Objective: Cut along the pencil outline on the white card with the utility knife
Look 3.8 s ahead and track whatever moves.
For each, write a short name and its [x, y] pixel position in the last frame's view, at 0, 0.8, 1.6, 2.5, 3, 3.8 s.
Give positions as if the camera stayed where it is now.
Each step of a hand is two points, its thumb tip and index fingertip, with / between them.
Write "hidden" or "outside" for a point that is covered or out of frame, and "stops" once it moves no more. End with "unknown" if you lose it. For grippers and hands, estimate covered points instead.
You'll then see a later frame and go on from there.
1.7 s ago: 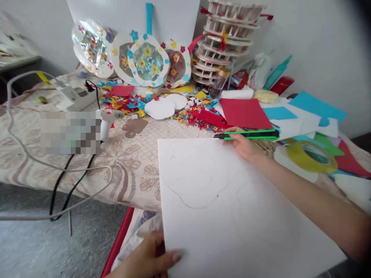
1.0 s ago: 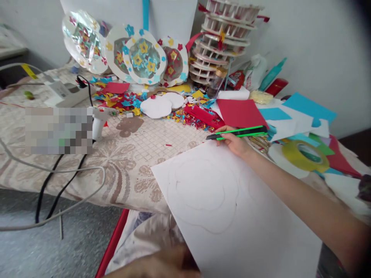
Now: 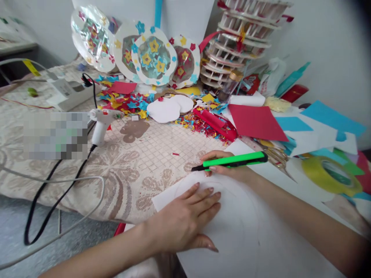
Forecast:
white card with pencil outlines: [255, 224] hidden [249, 217] stops
right hand: [210, 170]/[203, 161] [210, 170]/[200, 164] [208, 173]/[197, 168] [212, 173]/[200, 168] stops

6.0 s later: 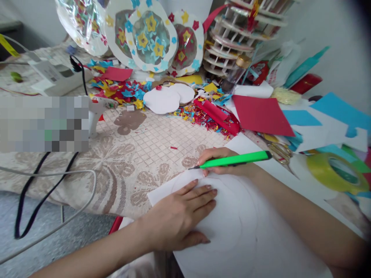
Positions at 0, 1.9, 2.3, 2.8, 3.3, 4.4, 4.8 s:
green utility knife: [232, 160] [234, 146] [216, 125] [212, 133] [220, 140] [211, 126] [211, 125]
white card with pencil outlines: [252, 224] [234, 229] [222, 229] [186, 238] [189, 216] [192, 205] [192, 207]
left hand: [211, 244]/[220, 204] outside/[209, 257] [162, 206]/[164, 179] [122, 176]/[126, 156] [161, 173]/[160, 156] [187, 171]/[186, 149] [187, 171]/[185, 149]
right hand: [210, 172]/[198, 165] [212, 150]/[210, 144] [196, 128]/[194, 121] [189, 135]/[188, 129] [198, 136]/[197, 130] [192, 133]/[187, 128] [192, 134]/[187, 129]

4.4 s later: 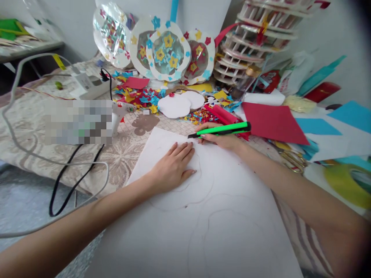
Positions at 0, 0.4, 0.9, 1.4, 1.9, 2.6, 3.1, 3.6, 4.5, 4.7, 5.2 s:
green utility knife: [221, 130] [221, 129] [223, 131] [229, 135] [235, 143] [241, 162] [241, 171] [241, 170] [250, 154] [250, 157] [249, 163]
white card with pencil outlines: [200, 205] [200, 206] [200, 206] [199, 207] [198, 207] [196, 210] [197, 213] [194, 215] [240, 224] [243, 223] [239, 219]
right hand: [202, 136]/[197, 132] [202, 137]/[197, 132] [203, 136]/[199, 133] [207, 139]/[204, 135] [211, 143]/[209, 139] [216, 152]/[216, 149] [217, 158]/[219, 155] [217, 158]/[219, 155] [224, 152]/[223, 149] [224, 154]/[222, 151] [226, 157]/[223, 153]

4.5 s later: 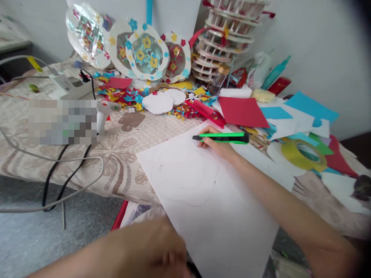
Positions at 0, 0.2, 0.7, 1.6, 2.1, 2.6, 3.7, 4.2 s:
green utility knife: [222, 137] [222, 139] [222, 144] [229, 141] [229, 138] [229, 137] [230, 144] [231, 149]
white card with pencil outlines: [217, 193] [218, 189] [217, 189] [216, 188] [216, 186] [216, 185] [216, 187] [214, 189]
left hand: [194, 232]/[193, 253] [187, 155]/[189, 146] [187, 155]/[186, 143] [188, 155]/[187, 144] [188, 155]/[187, 144] [188, 155]/[188, 144] [190, 166]/[189, 150] [193, 169]/[191, 151]
right hand: [202, 138]/[202, 136] [202, 140]/[201, 137] [204, 142]/[202, 139] [207, 140]/[206, 138] [207, 141]/[204, 139] [209, 142]/[205, 139] [207, 149]/[205, 147] [210, 152]/[206, 148]

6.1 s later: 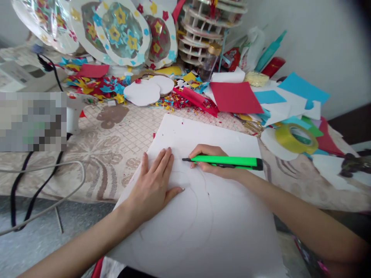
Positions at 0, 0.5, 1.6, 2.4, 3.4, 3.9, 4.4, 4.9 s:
green utility knife: [224, 161] [235, 173] [241, 187] [249, 215] [255, 216] [255, 214] [257, 217] [248, 223]
white card with pencil outlines: [200, 193] [201, 192] hidden hidden [195, 192] [194, 192] [195, 192] [189, 192]
right hand: [198, 165]/[193, 160] [207, 171]/[203, 167] [211, 176]/[208, 172] [216, 189]/[215, 182] [221, 192]/[219, 183] [219, 191]/[216, 184] [221, 194]/[218, 185] [209, 196]/[205, 189]

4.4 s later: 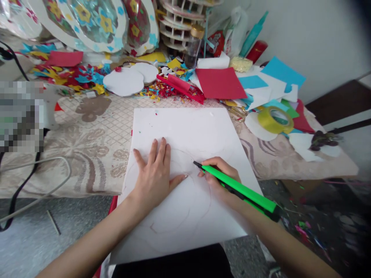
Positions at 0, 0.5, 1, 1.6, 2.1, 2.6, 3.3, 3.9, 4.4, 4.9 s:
green utility knife: [237, 188] [228, 194] [204, 166] [188, 133] [186, 130] [187, 128] [197, 130] [202, 131] [203, 134] [202, 135]
white card with pencil outlines: [184, 176] [178, 176] [166, 166] [146, 162] [149, 160] [147, 158] [145, 160] [144, 159] [145, 159] hidden
left hand: [183, 172]/[172, 147] [119, 203]/[109, 218] [116, 213]/[102, 231] [140, 206]/[145, 198] [158, 179]/[150, 153] stops
right hand: [206, 174]/[203, 167] [195, 177]/[191, 171] [172, 159]/[168, 155] [164, 143]/[160, 142] [165, 145]/[161, 143] [166, 144]/[162, 143] [175, 143]/[170, 141] [179, 139]/[174, 135] [178, 142]/[173, 139] [179, 144]/[174, 141]

